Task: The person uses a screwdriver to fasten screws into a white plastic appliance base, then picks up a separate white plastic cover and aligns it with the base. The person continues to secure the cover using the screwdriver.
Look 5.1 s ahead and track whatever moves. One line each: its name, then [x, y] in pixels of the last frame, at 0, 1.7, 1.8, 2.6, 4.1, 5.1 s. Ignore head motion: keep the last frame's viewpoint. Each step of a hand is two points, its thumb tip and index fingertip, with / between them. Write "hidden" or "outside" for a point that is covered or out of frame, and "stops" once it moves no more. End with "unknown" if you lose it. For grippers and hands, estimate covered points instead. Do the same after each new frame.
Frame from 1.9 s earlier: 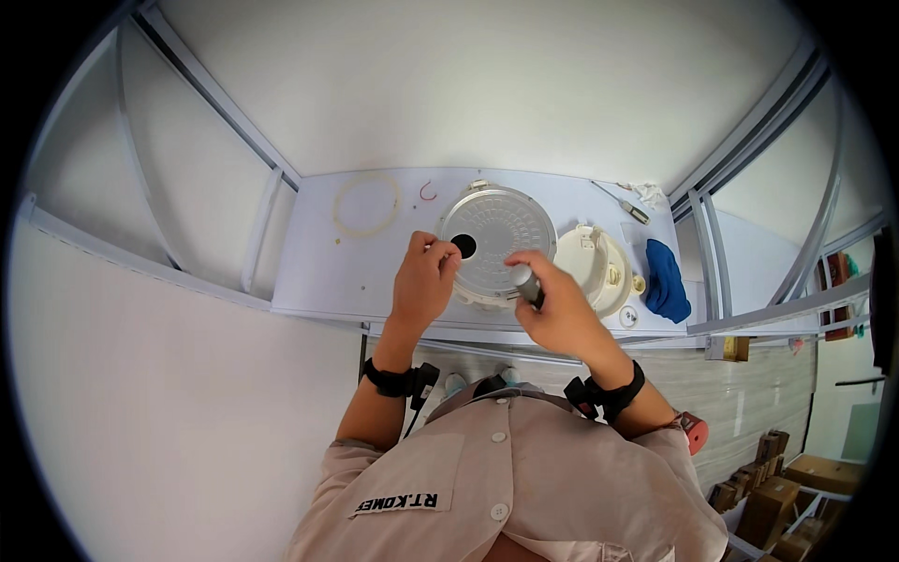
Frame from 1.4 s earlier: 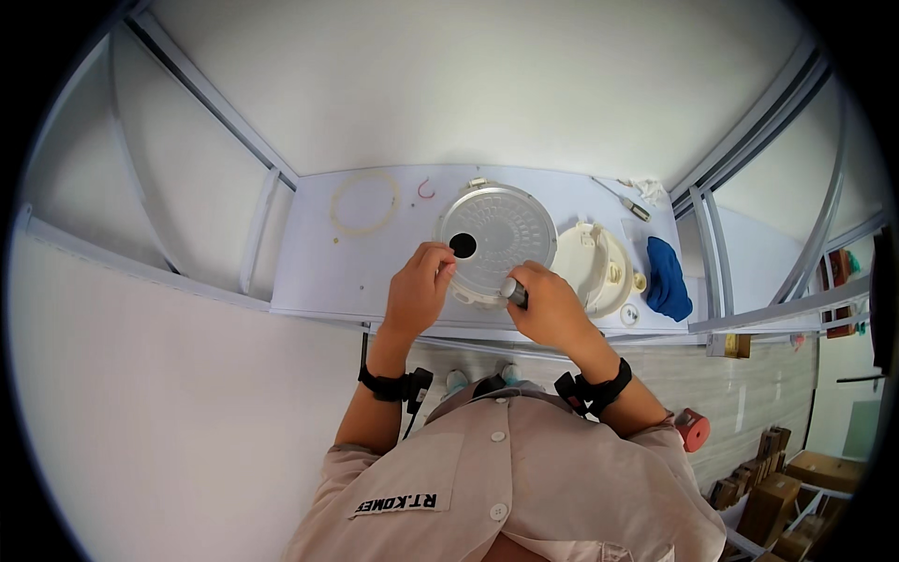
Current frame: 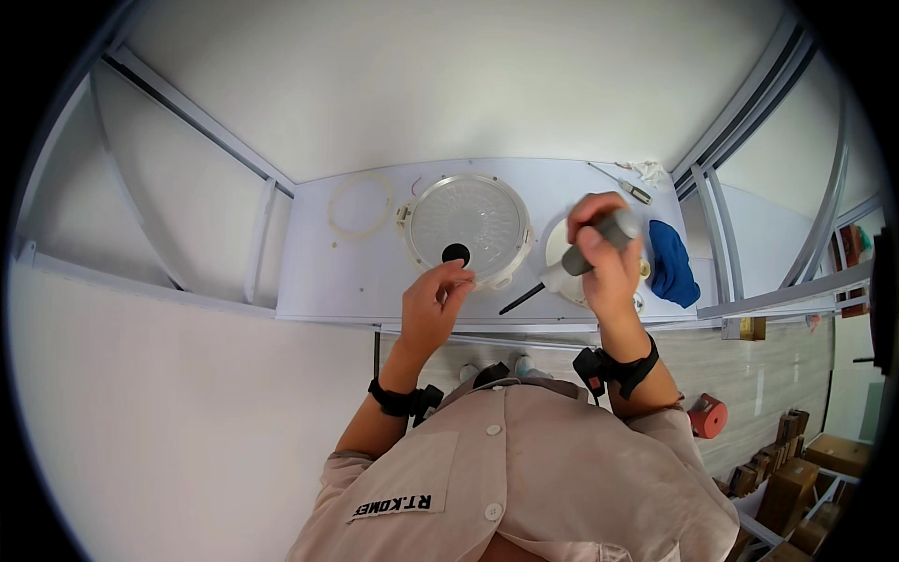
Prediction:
grey electric screwdriver: [579, 259] [515, 232] [514, 232] [467, 236] [454, 244] [458, 249]
right hand: [579, 233]/[583, 220] [489, 241]/[525, 181] [487, 243]/[522, 182] [466, 257]/[456, 192] [441, 268]/[429, 215] [447, 278]/[433, 219]

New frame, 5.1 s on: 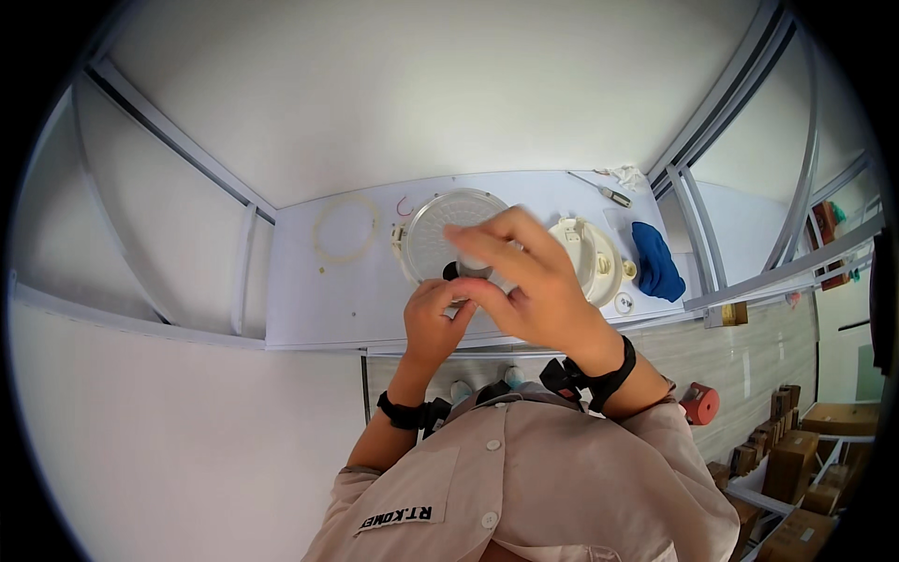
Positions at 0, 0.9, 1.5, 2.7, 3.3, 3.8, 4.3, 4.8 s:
grey electric screwdriver: [473, 264] [482, 259] [474, 260] [459, 274] [486, 260] [478, 253] [478, 259] [529, 230]
right hand: [463, 294]/[449, 236] [472, 280]/[460, 229] [460, 285]/[461, 222] [463, 307]/[442, 256] [453, 289]/[477, 227] [468, 278]/[476, 215] [463, 281]/[483, 229] [516, 243]/[570, 177]

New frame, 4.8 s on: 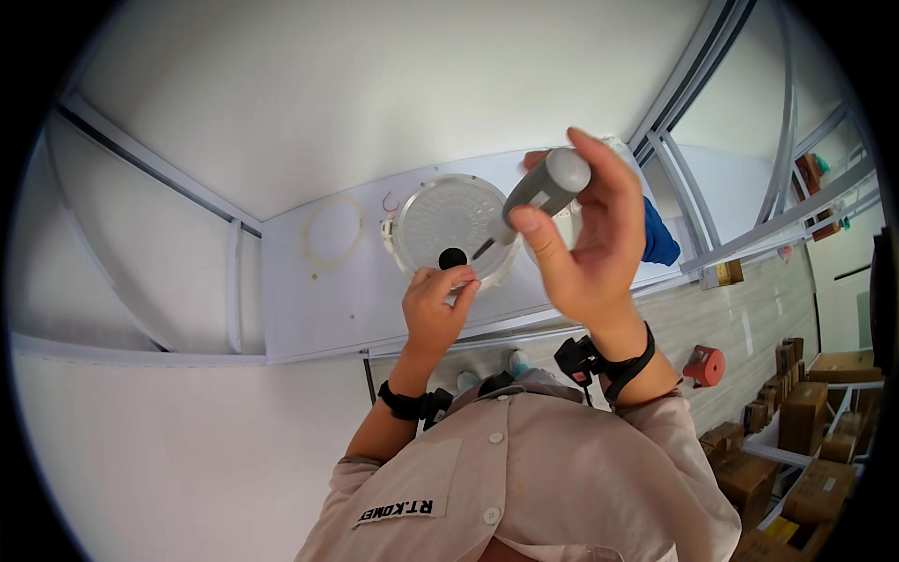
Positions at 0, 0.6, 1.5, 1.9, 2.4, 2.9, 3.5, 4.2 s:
grey electric screwdriver: [528, 201] [562, 252] [505, 272] [505, 254] stops
round white plastic cover: [562, 228] [562, 228] [562, 228] [562, 228] [562, 228] [575, 235] [586, 227] [611, 209]
curved white plastic handle: [581, 233] [581, 233] [581, 233] [581, 233] [581, 233] [578, 223] [637, 193] [648, 185]
left hand: [476, 283]/[470, 272] [472, 284]/[469, 277] [442, 315]/[443, 304] [499, 329]/[500, 319] [552, 287]/[541, 264] [546, 271]/[532, 266] [534, 259]/[530, 253] [571, 254]/[581, 267]
right hand: [514, 217]/[561, 145] [566, 253]/[584, 260] [500, 282]/[510, 264] [533, 276]/[541, 262] [584, 255]/[591, 243] [570, 242]/[580, 217] [630, 203]/[630, 185] [636, 201]/[650, 165]

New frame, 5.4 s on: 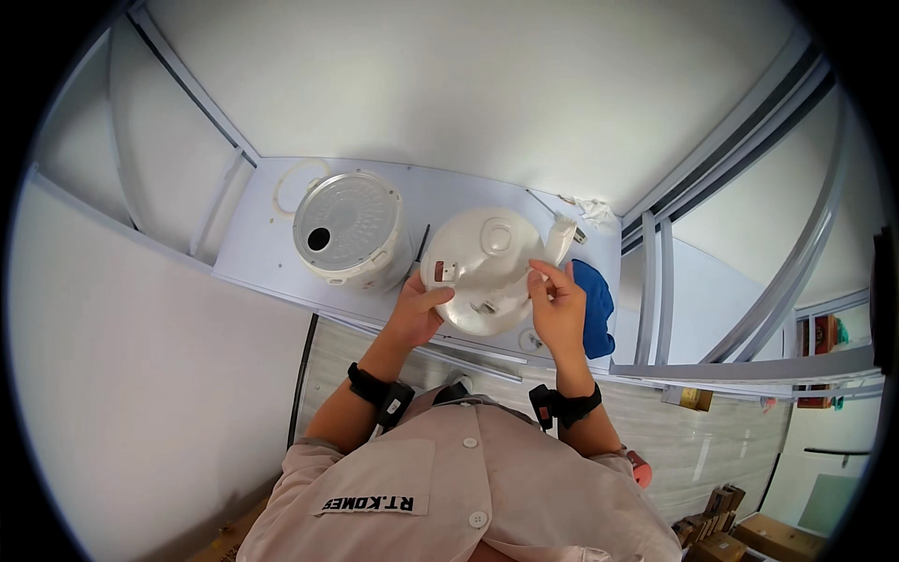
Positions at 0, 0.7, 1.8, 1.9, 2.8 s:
round white plastic cover: [482, 270] [472, 274] [469, 264] [467, 265] [485, 290]
curved white plastic handle: [553, 254] [529, 294] [558, 305] [529, 299] [483, 298]
right hand: [529, 281]/[540, 252] [511, 322]/[519, 293] [533, 303]/[537, 295] [526, 304]/[539, 295] [470, 316]/[498, 293]

